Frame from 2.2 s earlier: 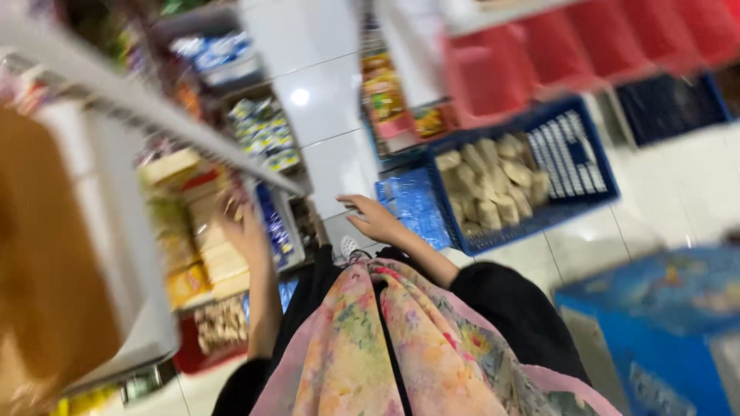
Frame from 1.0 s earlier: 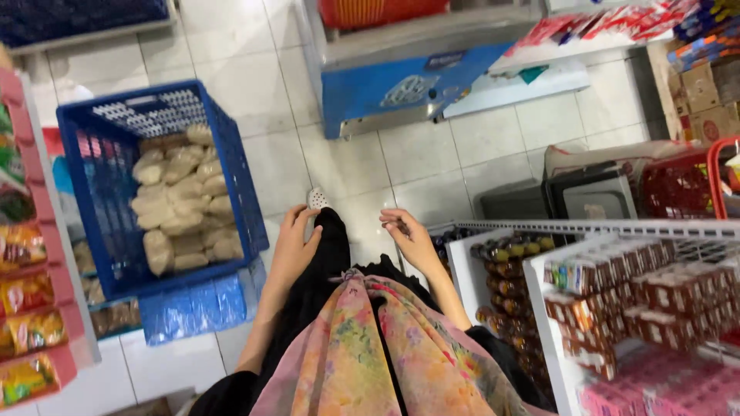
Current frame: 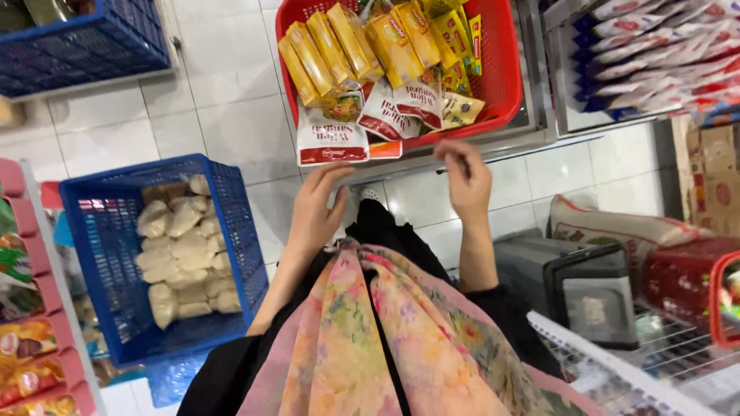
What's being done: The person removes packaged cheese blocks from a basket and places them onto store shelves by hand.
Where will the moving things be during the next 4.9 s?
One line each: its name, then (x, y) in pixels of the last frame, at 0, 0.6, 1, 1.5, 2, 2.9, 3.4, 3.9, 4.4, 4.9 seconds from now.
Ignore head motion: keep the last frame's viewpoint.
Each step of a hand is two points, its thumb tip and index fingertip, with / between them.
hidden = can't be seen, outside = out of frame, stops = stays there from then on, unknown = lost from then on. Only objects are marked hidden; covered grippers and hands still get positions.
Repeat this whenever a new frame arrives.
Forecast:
yellow Prochiz cheese box: (417, 34) (417, 34) (396, 107) outside outside outside outside outside outside outside
left hand: (345, 193)/(349, 174) (384, 146)/(378, 122) (364, 202)/(347, 169) outside/(261, 404) outside outside outside outside outside outside
right hand: (446, 157)/(441, 149) (454, 57)/(457, 33) (435, 114)/(419, 85) (303, 415)/(298, 403) outside outside outside outside outside outside

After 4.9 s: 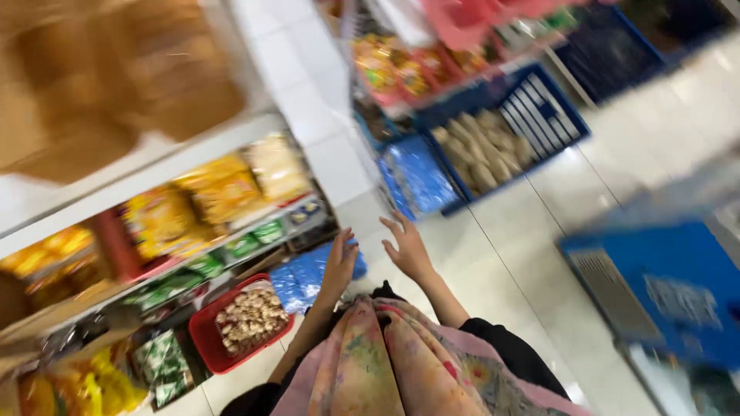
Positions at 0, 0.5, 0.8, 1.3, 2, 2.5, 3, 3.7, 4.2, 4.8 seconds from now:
yellow Prochiz cheese box: outside outside outside outside outside outside outside (595, 258) (475, 308) (348, 267)
left hand: (357, 248)/(350, 227) (539, 276)/(548, 260) (612, 286)/(621, 273) (727, 226)/outside outside outside outside (561, 254)/(549, 235) (443, 316)/(438, 290) (335, 276)/(317, 273)
right hand: (384, 244)/(383, 220) (590, 295)/(605, 277) (651, 306)/(668, 294) outside outside outside outside (647, 285)/(613, 234) (474, 319)/(437, 297) (373, 271)/(331, 256)

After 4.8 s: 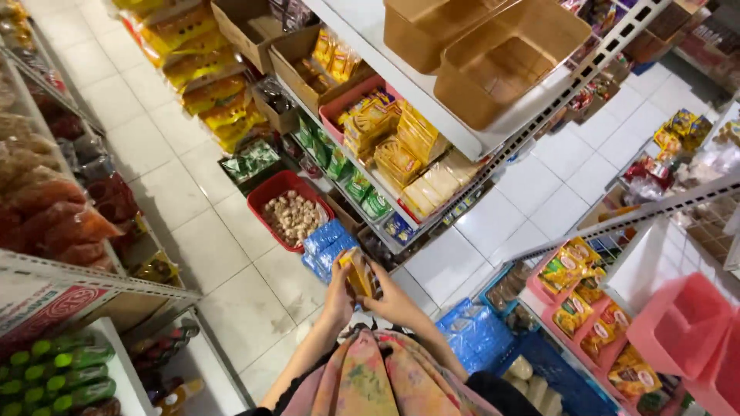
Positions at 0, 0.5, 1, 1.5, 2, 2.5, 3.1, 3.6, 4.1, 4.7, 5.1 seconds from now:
yellow Prochiz cheese box: (358, 274) (378, 202) (400, 156) stops
left hand: (347, 264)/(347, 248) (362, 204)/(368, 183) (376, 181)/(390, 151) (379, 192)/(391, 153) (403, 324)/(430, 317) outside outside outside outside outside outside
right hand: (359, 298)/(366, 255) (373, 222)/(388, 187) (394, 167)/(405, 149) (392, 195)/(418, 178) (432, 398)/(461, 404) outside outside outside outside outside outside

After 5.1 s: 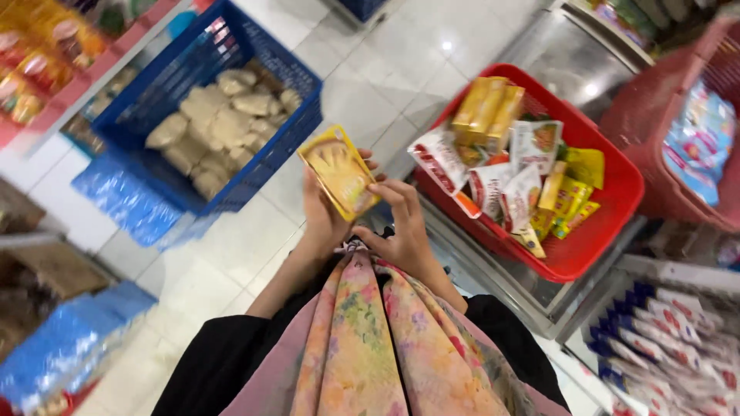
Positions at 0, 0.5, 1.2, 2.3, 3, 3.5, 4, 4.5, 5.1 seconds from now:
yellow Prochiz cheese box: (340, 172) (182, 245) outside outside outside outside outside outside hidden
left hand: (309, 173)/(355, 150) (172, 251)/(212, 222) outside outside outside outside outside outside (147, 317)/(161, 292)
right hand: (358, 228)/(383, 187) (188, 329)/(141, 271) outside outside outside outside outside (29, 344)/(37, 315) (171, 352)/(191, 331)

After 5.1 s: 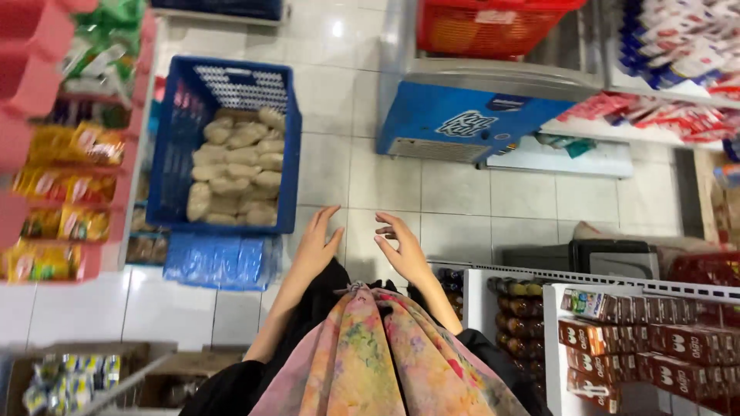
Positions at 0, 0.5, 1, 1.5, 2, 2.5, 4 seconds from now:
yellow Prochiz cheese box: hidden hidden outside outside outside (384, 102) outside
left hand: (341, 231)/(337, 208) (381, 117)/(382, 93) (447, 4)/outside (451, 27)/(449, 0) (447, 16)/outside (393, 126)/(344, 125) outside
right hand: (378, 239)/(379, 214) (416, 129)/(421, 109) outside outside outside (399, 121)/(368, 83) outside

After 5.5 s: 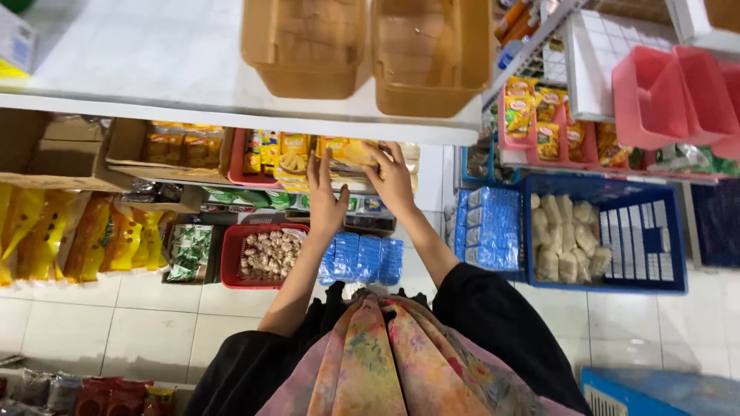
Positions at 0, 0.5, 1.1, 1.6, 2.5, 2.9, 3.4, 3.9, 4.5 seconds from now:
left hand: (345, 186)/(325, 147) (418, 259)/(411, 227) outside/(673, 401) outside outside outside outside outside outside
right hand: (363, 167)/(368, 140) (493, 284)/(513, 263) outside outside outside outside outside outside outside

